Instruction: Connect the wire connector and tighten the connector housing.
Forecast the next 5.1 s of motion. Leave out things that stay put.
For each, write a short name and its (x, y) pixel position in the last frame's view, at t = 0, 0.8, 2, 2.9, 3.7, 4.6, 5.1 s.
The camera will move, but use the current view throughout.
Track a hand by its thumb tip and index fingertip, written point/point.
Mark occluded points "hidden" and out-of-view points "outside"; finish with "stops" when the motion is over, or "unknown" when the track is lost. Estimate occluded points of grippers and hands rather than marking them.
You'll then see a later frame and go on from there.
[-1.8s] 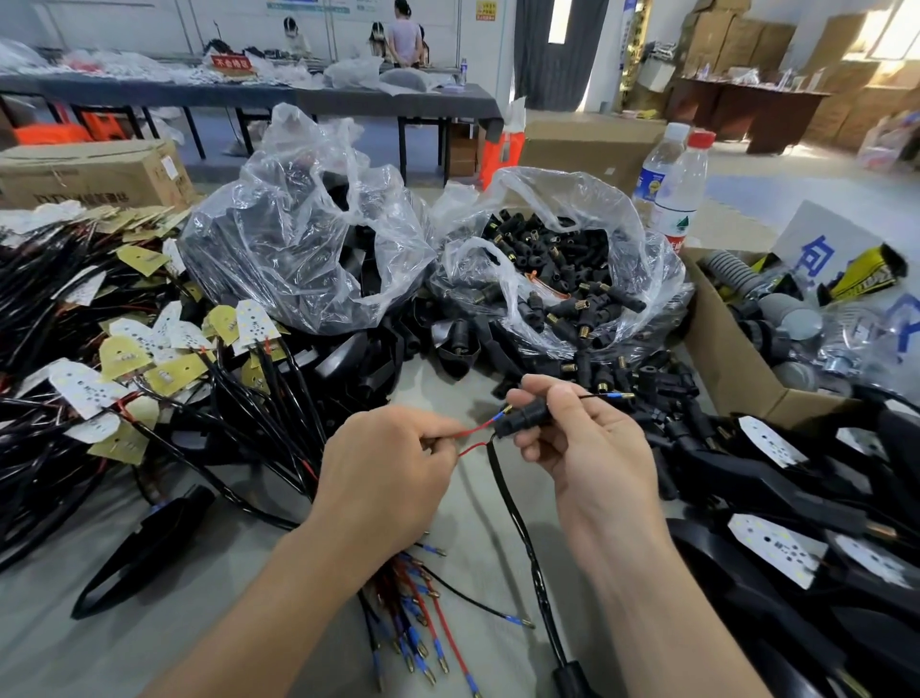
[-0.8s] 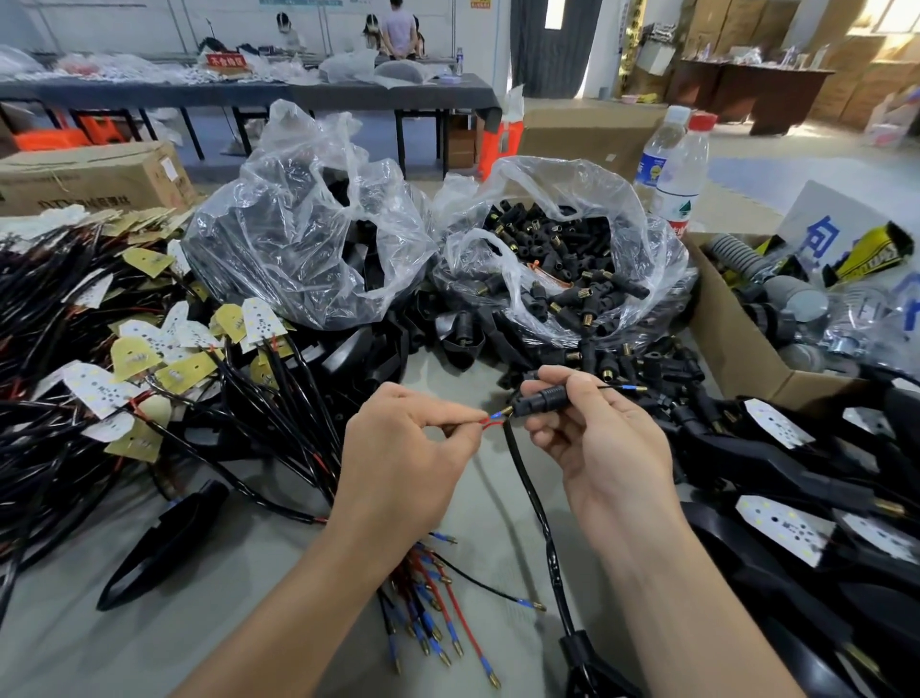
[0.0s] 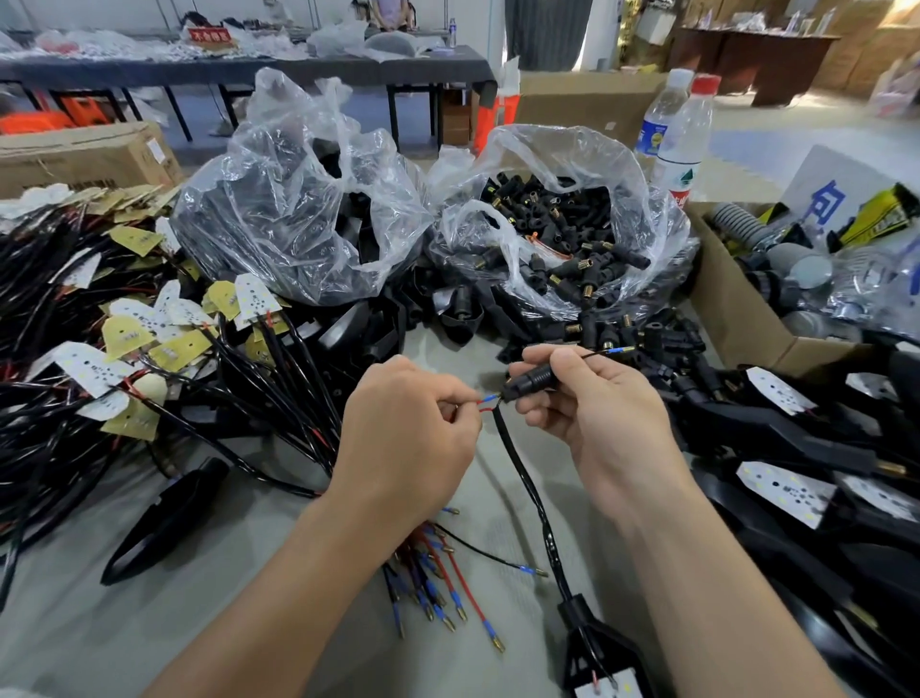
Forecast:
black connector sleeve with brass thread: (530, 381) (523, 382) (520, 390) (535, 373) (520, 384) (550, 411) (555, 429)
black lamp housing with LED board and cable: (563, 583) (563, 582) (583, 594) (559, 588) (577, 594) (582, 606) (534, 612)
left hand: (470, 402)/(484, 405) (487, 396)/(496, 398) (534, 417)/(516, 368) (500, 400)/(500, 389) (508, 414)/(506, 433) (545, 410)/(606, 478) (567, 437)/(516, 496)
right hand: (555, 357)/(525, 360) (543, 358)/(520, 361) (525, 349)/(509, 365) (558, 345)/(552, 344) (533, 350)/(517, 357) (545, 343)/(530, 368) (575, 343)/(555, 366)

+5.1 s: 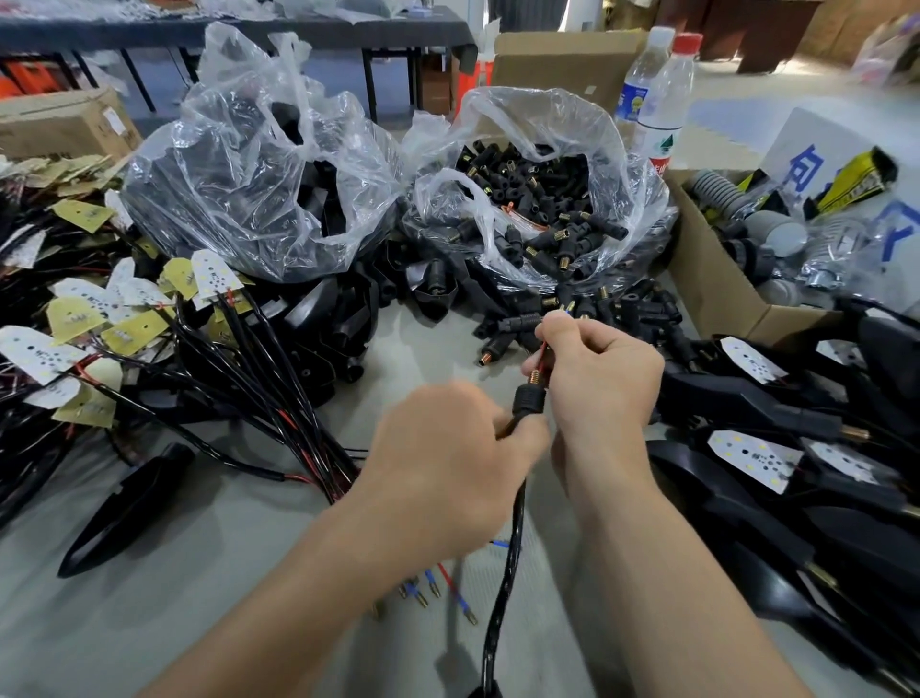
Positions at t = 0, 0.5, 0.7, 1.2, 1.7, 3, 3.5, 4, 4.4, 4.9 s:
black connector sleeve with brass thread: (528, 403) (488, 370) (508, 374) (511, 376) (545, 354) (501, 337) (510, 337) (520, 347) (504, 365) (507, 395)
black lamp housing with LED board and cable: (507, 583) (435, 588) (446, 592) (459, 593) (410, 575) (271, 492) (452, 353) (352, 526) (344, 550) (376, 545)
left hand: (539, 411)/(489, 471) (479, 365)/(516, 406) (498, 370)/(500, 437) (511, 382)/(506, 455) (493, 406)/(503, 418) (444, 323)/(447, 343) (473, 357)/(468, 338) (464, 376)/(474, 390) (494, 376)/(493, 364) (497, 415)/(498, 412)
right hand: (550, 315)/(529, 339) (506, 326)/(506, 336) (521, 324)/(516, 338) (536, 318)/(527, 340) (585, 312)/(574, 328) (515, 319)/(518, 322) (530, 306)/(523, 317) (527, 300)/(521, 328) (510, 299)/(480, 370) (584, 299)/(557, 333)

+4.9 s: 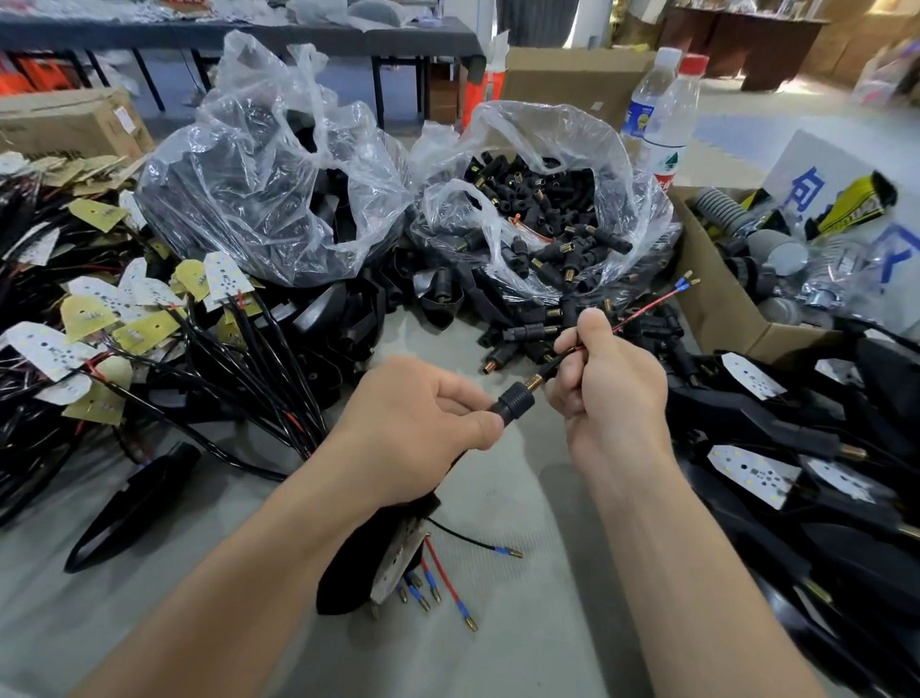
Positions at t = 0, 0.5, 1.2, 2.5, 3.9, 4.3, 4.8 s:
black connector sleeve with brass thread: (510, 404) (485, 393) (480, 357) (463, 379) (485, 388) (483, 393) (487, 376)
black lamp housing with LED board and cable: (377, 550) (419, 494) (387, 436) (389, 386) (416, 360) (435, 361) (415, 343)
left hand: (500, 425)/(501, 421) (467, 418)/(475, 430) (465, 371)/(456, 392) (413, 430)/(432, 388) (415, 384)/(396, 307) (409, 344)/(429, 282) (402, 322)/(398, 286)
right hand: (587, 312)/(561, 345) (593, 306)/(558, 324) (482, 371)/(455, 353) (487, 391)/(468, 368) (471, 398)/(473, 372) (472, 397)/(474, 404) (462, 382)/(485, 391)

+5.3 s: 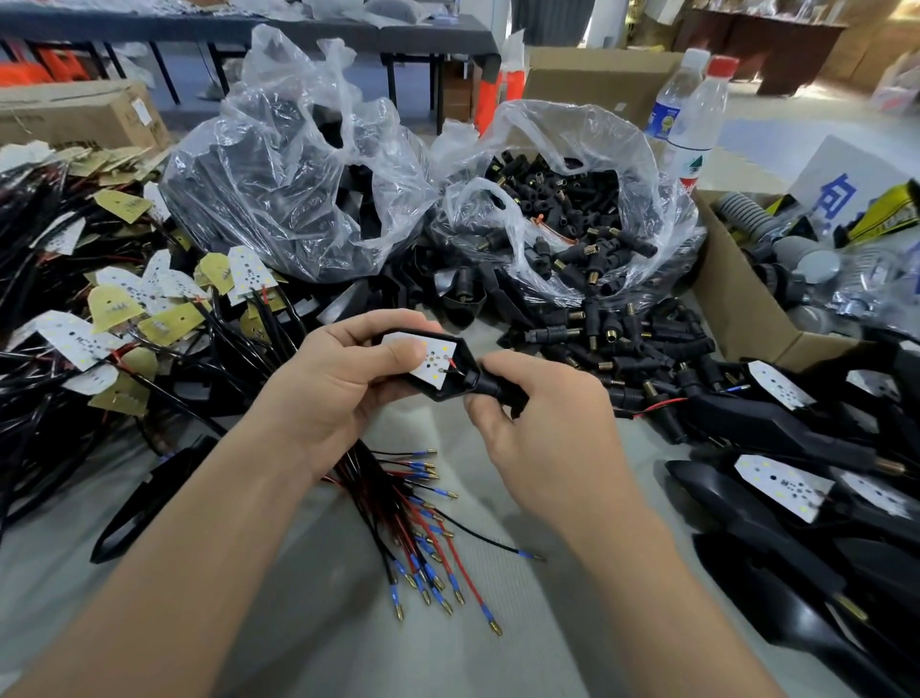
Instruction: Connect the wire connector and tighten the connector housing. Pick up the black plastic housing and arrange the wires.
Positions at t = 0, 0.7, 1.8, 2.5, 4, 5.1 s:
black connector sleeve with brass thread: (496, 387) (453, 355) outside outside hidden hidden
black lamp housing with LED board and cable: (428, 361) (388, 356) (811, 386) (819, 457) stops
cable with white LED board: hidden hidden hidden hidden (522, 394) (640, 311)
left hand: (424, 354)/(434, 329) (399, 344)/(405, 315) (745, 413)/(758, 378) (624, 453)/(670, 424) (370, 424)/(401, 396) (471, 324)/(477, 289)
right hand: (477, 392)/(492, 401) (501, 364)/(492, 361) outside (628, 565)/(612, 504) (516, 341)/(506, 345) (527, 357)/(529, 353)

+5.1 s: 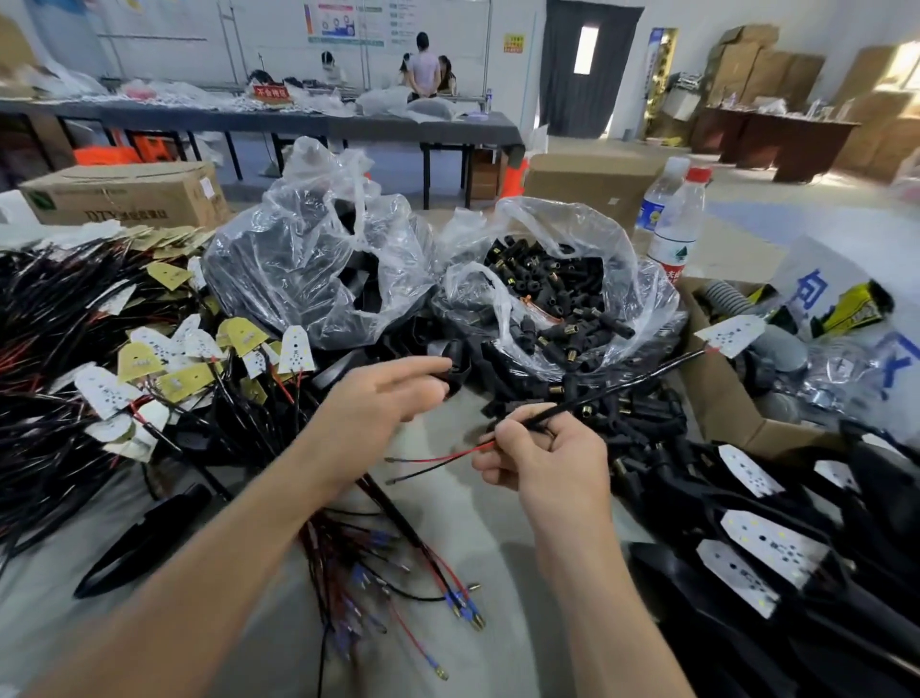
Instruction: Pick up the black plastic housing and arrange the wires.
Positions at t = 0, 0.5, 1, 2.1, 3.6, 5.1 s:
cable with white LED board: (604, 391) (576, 393) (567, 394) (585, 412) (571, 410) (579, 417)
black plastic lamp housing: hidden (436, 370) (409, 404) (409, 472) (392, 488) (425, 435)
left hand: (446, 395)/(457, 363) (438, 390)/(436, 386) (422, 363)/(425, 383) (445, 490)/(446, 447) (336, 394)/(352, 414) (394, 453)/(392, 417)
right hand: (501, 427)/(502, 425) (479, 436)/(481, 433) (486, 437)/(485, 431) (483, 425)/(485, 428) (469, 426)/(462, 425) (484, 451)/(486, 439)

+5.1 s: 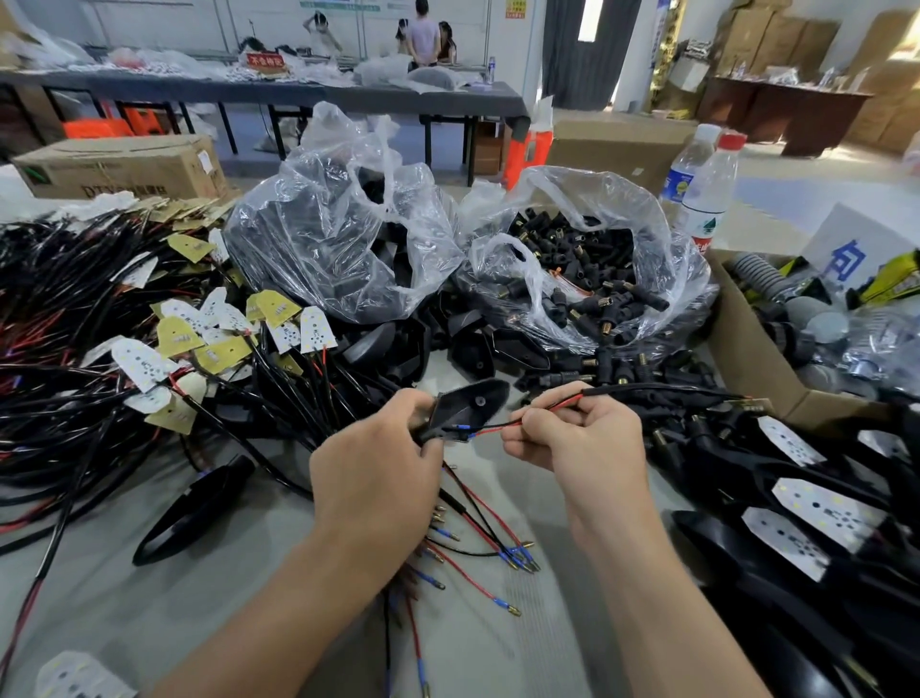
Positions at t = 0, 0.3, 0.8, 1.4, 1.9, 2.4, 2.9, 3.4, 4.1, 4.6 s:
cable with white LED board: (625, 389) (625, 388) (628, 400) (616, 407) (582, 402) (567, 384) (580, 401) (484, 343) (462, 361) (482, 418)
black plastic lamp housing: (467, 407) (485, 439) (488, 418) (498, 420) (485, 406) (488, 414) (507, 423) (567, 381) (611, 370) (561, 401)
left hand: (436, 426)/(433, 389) (456, 446)/(464, 412) (461, 429)/(468, 393) (474, 430)/(477, 402) (414, 396)/(409, 375) (388, 387)/(394, 363) (388, 380)/(391, 362) (345, 362)/(348, 344) (272, 348)/(290, 335) (481, 419)/(487, 447)
right hand: (526, 423)/(529, 411) (523, 419)/(526, 408) (522, 418)/(535, 407) (494, 421)/(501, 412) (504, 416)/(486, 381) (472, 465)/(476, 360) (471, 451)/(489, 405) (558, 390)/(562, 369) (584, 391)/(599, 349) (530, 454)/(526, 369)

